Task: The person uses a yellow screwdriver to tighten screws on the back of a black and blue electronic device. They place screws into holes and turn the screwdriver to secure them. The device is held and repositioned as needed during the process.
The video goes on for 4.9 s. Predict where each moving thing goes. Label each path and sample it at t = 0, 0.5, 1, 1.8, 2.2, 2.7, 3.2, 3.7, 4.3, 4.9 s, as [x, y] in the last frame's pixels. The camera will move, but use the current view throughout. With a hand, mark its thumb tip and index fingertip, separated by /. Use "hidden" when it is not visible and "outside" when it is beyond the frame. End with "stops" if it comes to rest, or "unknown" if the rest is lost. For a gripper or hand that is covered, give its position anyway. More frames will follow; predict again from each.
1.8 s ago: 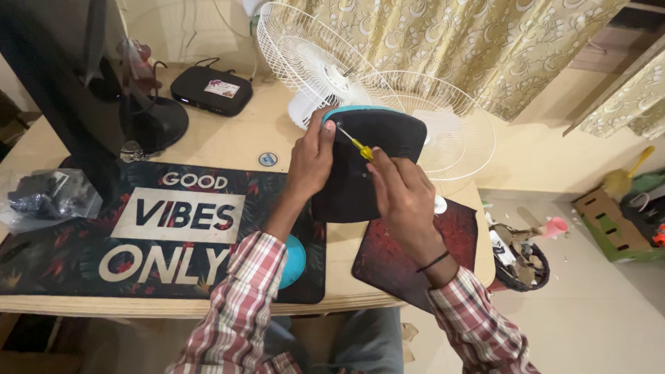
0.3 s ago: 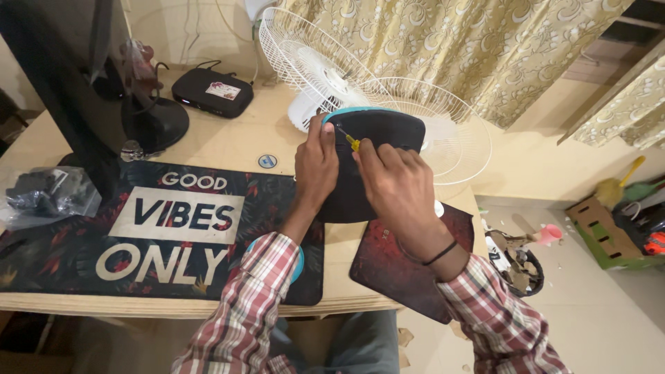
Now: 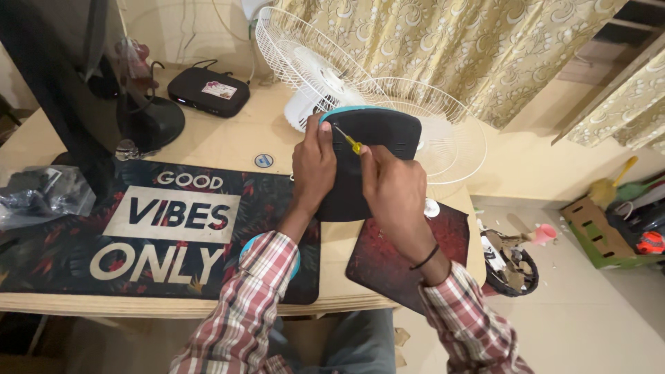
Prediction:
yellow screwdriver: [356, 148] [387, 153] [364, 151] [349, 142] [357, 143] [374, 153] [365, 146] [358, 141] [358, 143] [368, 154]
left hand: [325, 122]/[329, 113] [327, 126]/[330, 118] [325, 125]/[330, 122] [329, 123]/[332, 127] [327, 120]/[329, 119] [327, 121]/[331, 117] [326, 120]/[329, 122] [327, 120]/[332, 118] [325, 119]/[317, 113] [323, 120]/[328, 122]
right hand: [366, 150]/[366, 156] [393, 164]/[396, 150] [370, 166]/[372, 145] [365, 164]/[362, 142] [366, 143]/[366, 153] [380, 162]/[382, 148] [370, 160]/[371, 138] [367, 156]/[367, 135] [367, 142]/[361, 152] [376, 167]/[383, 160]

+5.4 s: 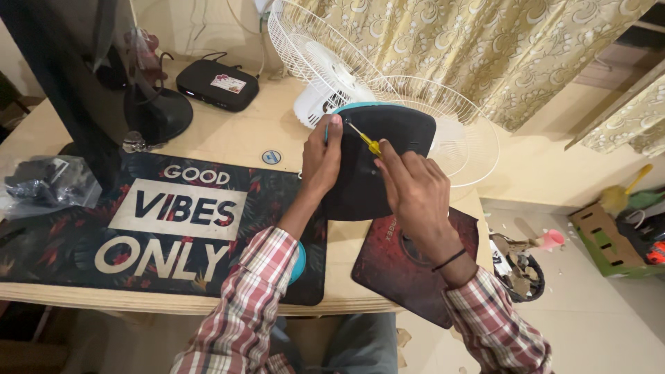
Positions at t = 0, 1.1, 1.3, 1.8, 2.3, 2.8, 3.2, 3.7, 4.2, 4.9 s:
yellow screwdriver: [373, 146] [361, 136] [361, 138] [380, 148] [383, 143] [379, 139] [374, 136] [366, 136] [372, 141] [384, 148]
right hand: [377, 162]/[381, 141] [363, 146]/[373, 147] [363, 145]/[370, 152] [389, 152]/[387, 150] [391, 159]/[390, 136] [387, 154]/[384, 130] [390, 151]/[382, 127] [372, 147]/[378, 149] [378, 140]/[377, 143] [390, 159]/[395, 151]

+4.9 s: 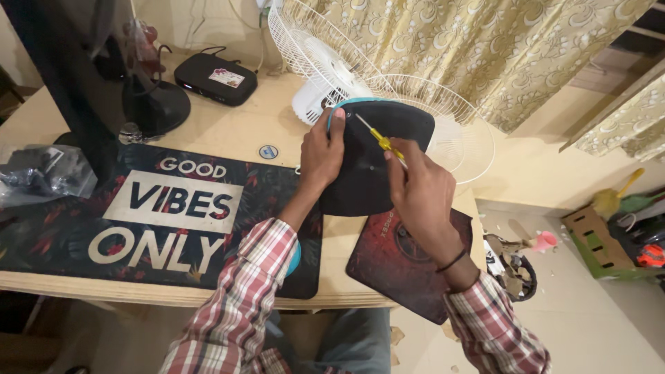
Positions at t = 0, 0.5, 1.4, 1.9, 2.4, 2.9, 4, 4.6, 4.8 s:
yellow screwdriver: [383, 143] [377, 141] [365, 129] [376, 142] [375, 145] [369, 139] [365, 138] [375, 146] [373, 148]
left hand: [341, 111]/[342, 111] [342, 111]/[342, 116] [340, 110]/[342, 112] [338, 112]/[338, 109] [338, 112]/[341, 114] [338, 113]/[341, 113] [330, 115]/[331, 120] [333, 112]/[338, 121] [333, 113]/[338, 122]
right hand: [390, 154]/[395, 146] [381, 152]/[384, 135] [368, 136]/[375, 139] [389, 142]/[372, 156] [379, 156]/[381, 139] [375, 151]/[377, 131] [371, 135]/[363, 144] [380, 156]/[381, 140] [377, 160]/[378, 139]

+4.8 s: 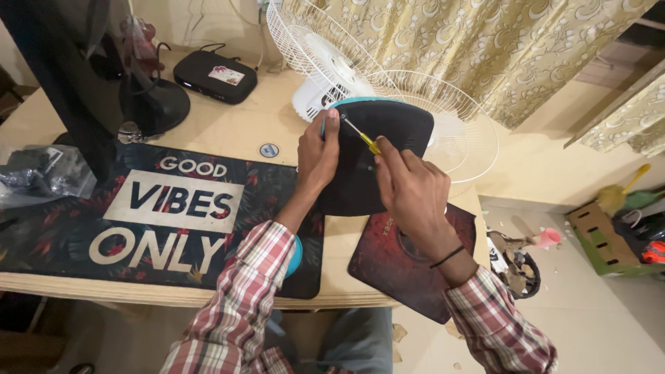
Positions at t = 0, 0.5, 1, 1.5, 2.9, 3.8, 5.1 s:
yellow screwdriver: [373, 146] [366, 138] [359, 132] [378, 146] [365, 136] [379, 146] [369, 153]
right hand: [378, 159]/[379, 137] [375, 153]/[373, 130] [363, 141]/[371, 143] [394, 143]/[372, 156] [370, 145]/[375, 148] [384, 155]/[385, 140] [379, 151]/[357, 158]

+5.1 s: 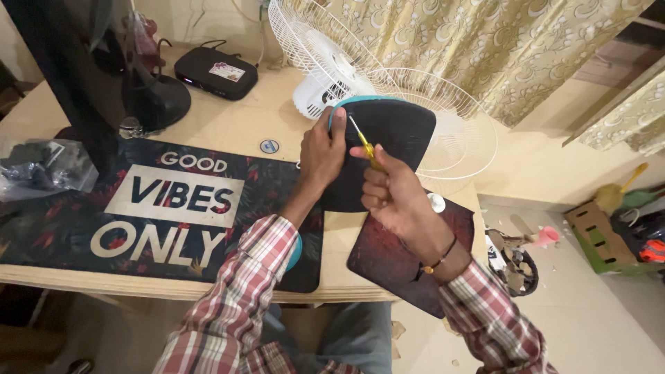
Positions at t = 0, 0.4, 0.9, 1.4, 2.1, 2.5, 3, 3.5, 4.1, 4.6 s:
yellow screwdriver: [369, 150] [381, 144] [374, 140] [374, 137] [361, 147] [372, 145] [369, 141] [367, 136] [371, 142] [371, 142]
right hand: [379, 147]/[357, 154] [382, 153]/[389, 146] [374, 152]/[381, 141] [375, 149]/[381, 134] [368, 147]/[363, 157] [377, 152]/[376, 152] [372, 154]/[376, 135] [378, 154]/[374, 131] [383, 136]/[360, 149] [375, 151]/[378, 134]

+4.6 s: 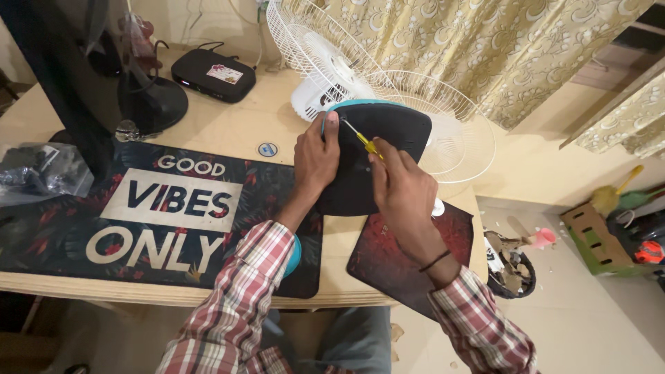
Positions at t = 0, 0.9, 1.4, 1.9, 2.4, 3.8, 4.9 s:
yellow screwdriver: [370, 148] [361, 151] [370, 146] [362, 144] [369, 164] [429, 172] [440, 220]
white table fan with black and blue base: [368, 121] [368, 121] [370, 121] [370, 121] [371, 124] [360, 139] [362, 140]
left hand: [332, 114]/[335, 119] [333, 114]/[336, 120] [334, 114]/[336, 121] [338, 116]/[339, 124] [338, 119]/[337, 118] [313, 143]/[322, 135] [301, 184]/[290, 167]
right hand: [373, 157]/[376, 140] [370, 151]/[354, 162] [375, 149]/[376, 148] [363, 152]/[371, 156] [381, 162]/[359, 173] [428, 176]/[421, 174] [439, 226]/[438, 227]

